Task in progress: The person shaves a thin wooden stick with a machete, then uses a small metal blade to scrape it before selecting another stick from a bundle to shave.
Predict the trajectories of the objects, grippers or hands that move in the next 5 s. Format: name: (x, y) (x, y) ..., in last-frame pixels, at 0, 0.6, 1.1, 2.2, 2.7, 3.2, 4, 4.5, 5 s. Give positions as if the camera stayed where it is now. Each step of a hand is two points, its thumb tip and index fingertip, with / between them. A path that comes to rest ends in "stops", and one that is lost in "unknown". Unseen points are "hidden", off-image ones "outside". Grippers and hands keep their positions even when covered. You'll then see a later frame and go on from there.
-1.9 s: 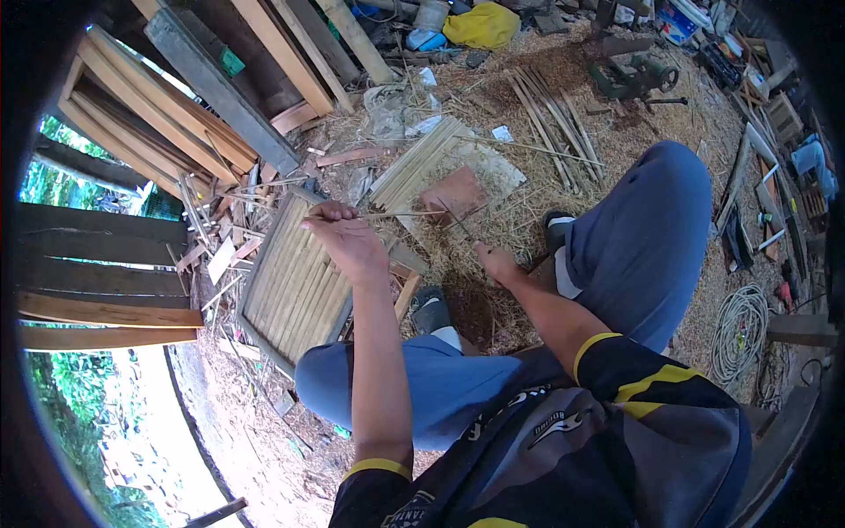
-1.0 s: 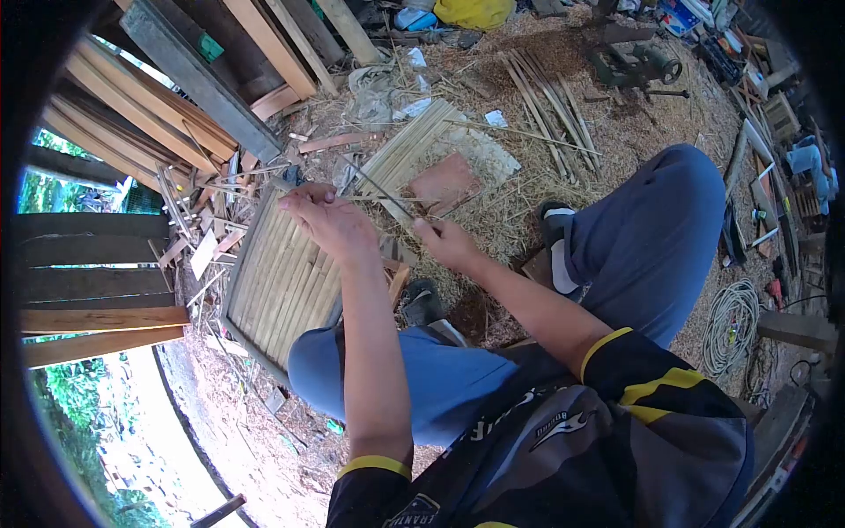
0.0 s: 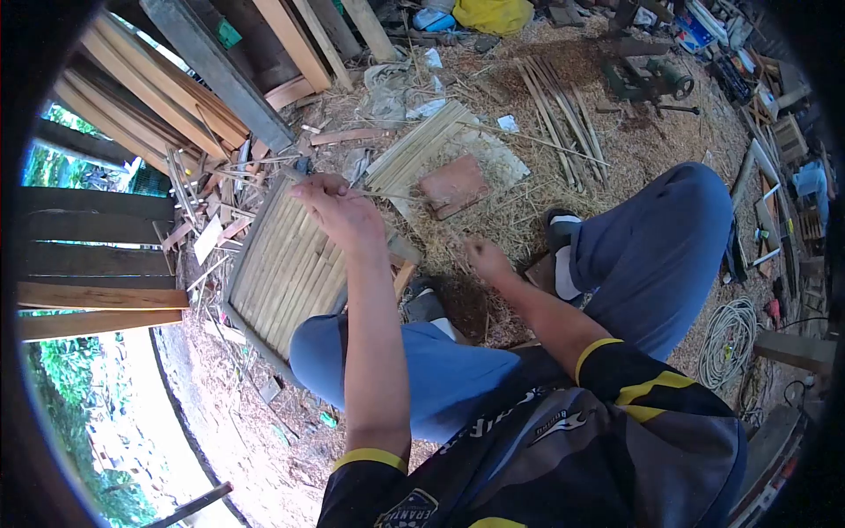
curved machete with black handle: (459, 235) (472, 234) (465, 236) (477, 238) (433, 213) (455, 219) (435, 209) (434, 205) (461, 220)
thin bamboo stick: (370, 194) (371, 202) (371, 203) (378, 203) (375, 195) (380, 210) (383, 196) (395, 195) (388, 201)
left hand: (289, 192)/(323, 186) (288, 202)/(324, 199) (296, 204)/(333, 202) (297, 214)/(340, 219) (296, 198)/(328, 192) (289, 216)/(326, 216) (307, 196)/(345, 201) (315, 192)/(348, 198) (299, 204)/(338, 211)
right hand: (464, 240)/(473, 254) (476, 239)/(485, 260) (471, 243)/(483, 258) (484, 245)/(498, 267) (451, 228)/(460, 242) (458, 227)/(471, 245) (445, 219)/(460, 238) (455, 221)/(469, 237) (466, 225)/(482, 244)

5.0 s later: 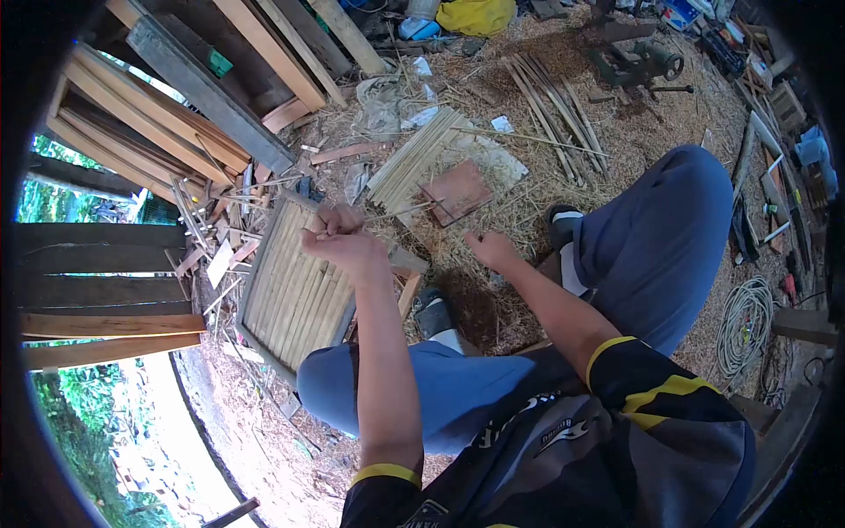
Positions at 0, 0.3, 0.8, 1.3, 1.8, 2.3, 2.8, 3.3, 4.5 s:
curved machete with black handle: (461, 227) (447, 224) (476, 225) (439, 223) (406, 224) (450, 223) (466, 227) (480, 234) (429, 212)
thin bamboo stick: (378, 218) (374, 214) (374, 214) (367, 222) (365, 226) (354, 228) (358, 225) (357, 227) (376, 214)
left hand: (293, 229)/(331, 232) (299, 216)/(334, 226) (301, 217)/(337, 224) (291, 227)/(320, 238) (306, 226)/(322, 244) (297, 231)/(317, 246) (303, 224)/(322, 241) (306, 228)/(323, 246) (319, 214)/(339, 235)
right hand: (465, 232)/(484, 249) (461, 234)/(477, 245) (482, 232)/(499, 252) (448, 229)/(466, 247) (426, 235)/(445, 247) (455, 230)/(472, 247) (474, 237)/(491, 249) (488, 238)/(507, 249) (442, 224)/(459, 231)

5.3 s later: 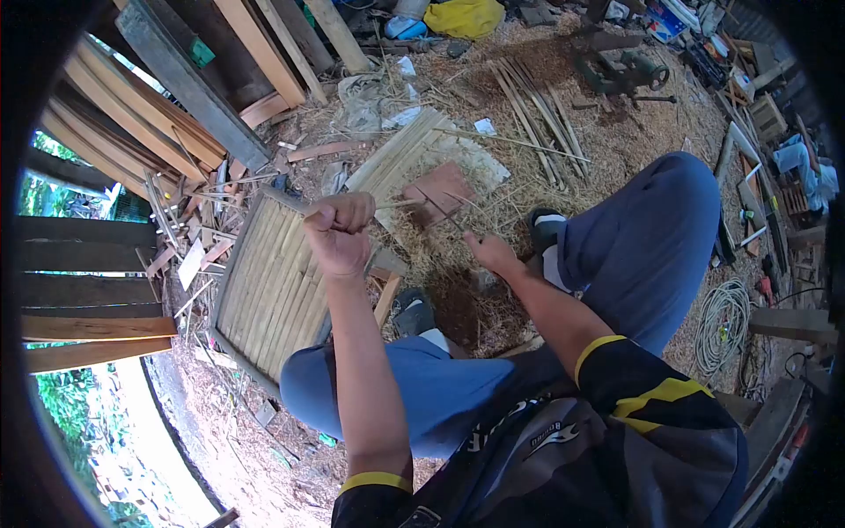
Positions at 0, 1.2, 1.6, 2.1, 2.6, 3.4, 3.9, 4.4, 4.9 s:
curved machete with black handle: (457, 224) (403, 205) (436, 213) (444, 222) (431, 216) (393, 204) (407, 205) (408, 205) (444, 225)
thin bamboo stick: (376, 206) (376, 205) (362, 193) (360, 194) (361, 193) (359, 199) (368, 199) (365, 197) (366, 193)
left hand: (322, 208)/(335, 234) (331, 206)/(337, 233) (300, 179)/(325, 205) (295, 185)/(324, 199) (292, 186)/(325, 188) (279, 197)/(314, 204) (286, 197)/(321, 204) stops
right hand: (465, 235)/(483, 254) (423, 216)/(433, 228) (444, 223)/(461, 236) (446, 227)/(462, 242) (436, 225)/(448, 240) (409, 220)/(421, 219) (419, 218)/(428, 216) (420, 215)/(430, 230) (453, 233)/(469, 250)

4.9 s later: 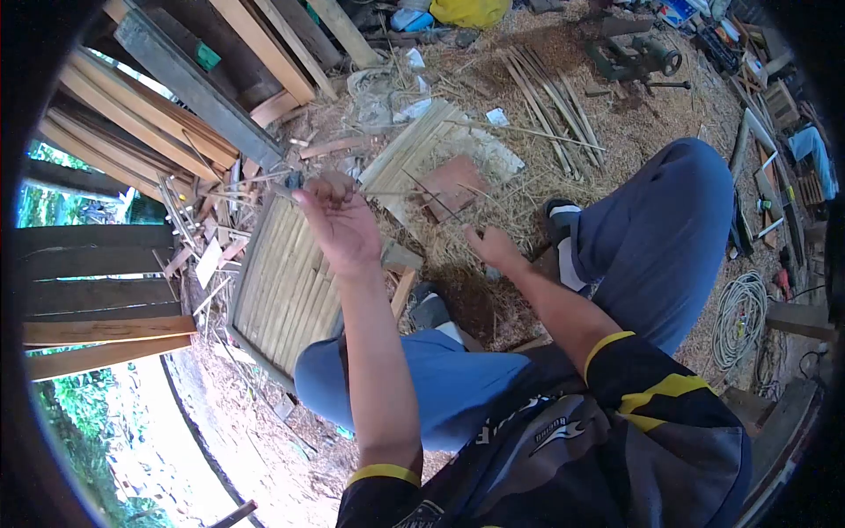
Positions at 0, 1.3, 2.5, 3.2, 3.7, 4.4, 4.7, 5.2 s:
curved machete with black handle: (457, 218) (434, 204) (444, 225) (466, 224) (402, 199) (466, 221) (462, 222) (409, 196)
left hand: (290, 195)/(326, 204) (296, 185)/(313, 181) (279, 202)/(298, 195) (292, 187)/(313, 173) (286, 191)/(320, 189) (297, 186)/(327, 183) (292, 191)/(322, 186) (292, 191)/(317, 191)
right hand: (466, 226)/(483, 243) (440, 213)/(456, 230) (448, 228)/(457, 240) (469, 235)/(482, 253) (417, 209)/(430, 225) (471, 226)/(487, 246) (466, 231)/(473, 249) (416, 205)/(428, 222)

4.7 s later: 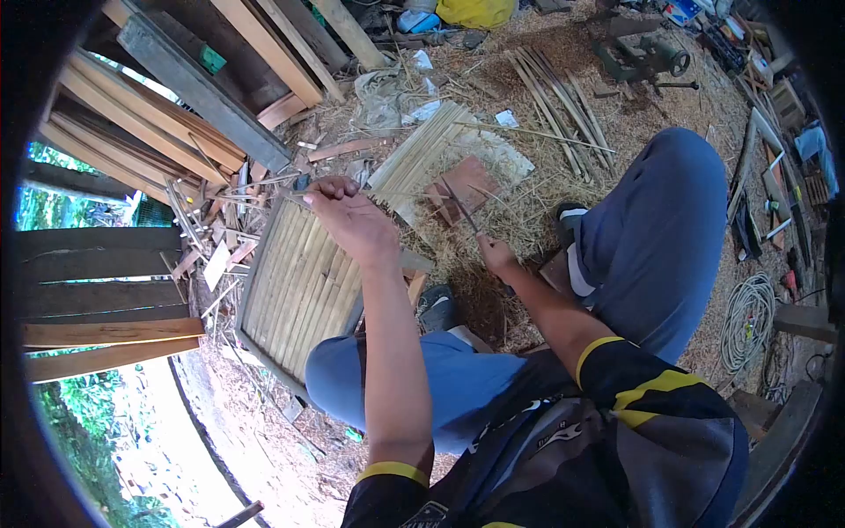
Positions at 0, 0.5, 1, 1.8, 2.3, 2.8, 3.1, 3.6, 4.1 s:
curved machete with black handle: (473, 226) (420, 201) (417, 203) (450, 215) (470, 227) (476, 234) (447, 218) (456, 218) (473, 230)
left hand: (302, 198)/(332, 193) (301, 197)/(327, 197) (308, 198)/(335, 198) (311, 202)/(339, 201) (308, 205)/(336, 203) (305, 207)/(333, 203) (311, 197)/(337, 201) (312, 203)/(344, 206) (305, 210)/(337, 211)
right hand: (476, 235)/(484, 253) (427, 210)/(438, 226) (425, 211)/(431, 225) (456, 225)/(468, 246) (468, 235)/(478, 249) (475, 241)/(484, 257) (451, 224)/(463, 242) (463, 228)/(477, 245) (469, 239)/(478, 250)

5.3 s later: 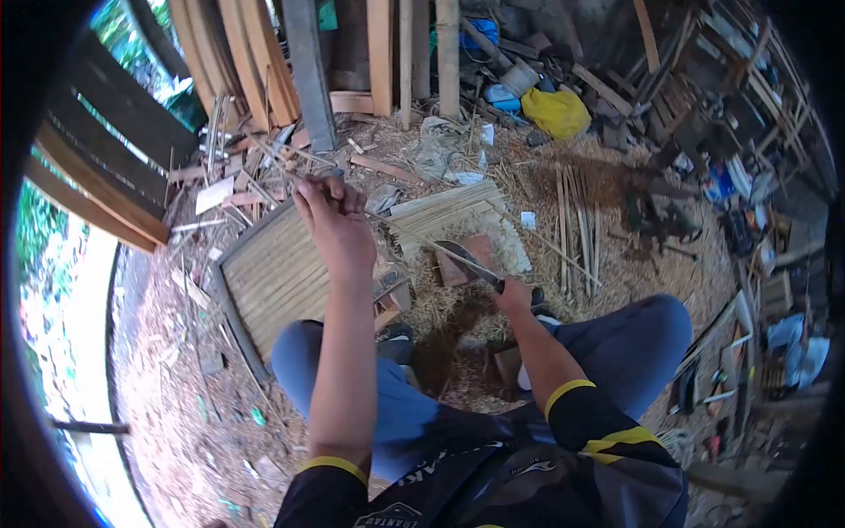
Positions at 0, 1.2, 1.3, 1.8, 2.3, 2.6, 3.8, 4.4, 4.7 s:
thin bamboo stick: (400, 231) (447, 212) (451, 194) (507, 177) (521, 232) (522, 242) (526, 239) (532, 196) (537, 184)
thin bamboo stick: hidden hidden hidden hidden hidden hidden hidden (484, 165) (500, 155)
left hand: (302, 184)/(318, 180) (370, 169)/(372, 168) (382, 166)/(386, 162) (480, 238)/(473, 237) (447, 213)/(445, 207) (448, 207)/(449, 198) (453, 199)/(453, 192) (485, 157)/(482, 156) (501, 153)/(497, 153)
right hand: (495, 293)/(507, 286) (497, 238)/(494, 243) (508, 229)/(507, 236) (543, 202)/(549, 211) (532, 245)/(534, 249) (536, 255)/(538, 261) (539, 254)/(540, 260) (552, 236)/(550, 244) (548, 225)/(549, 236)

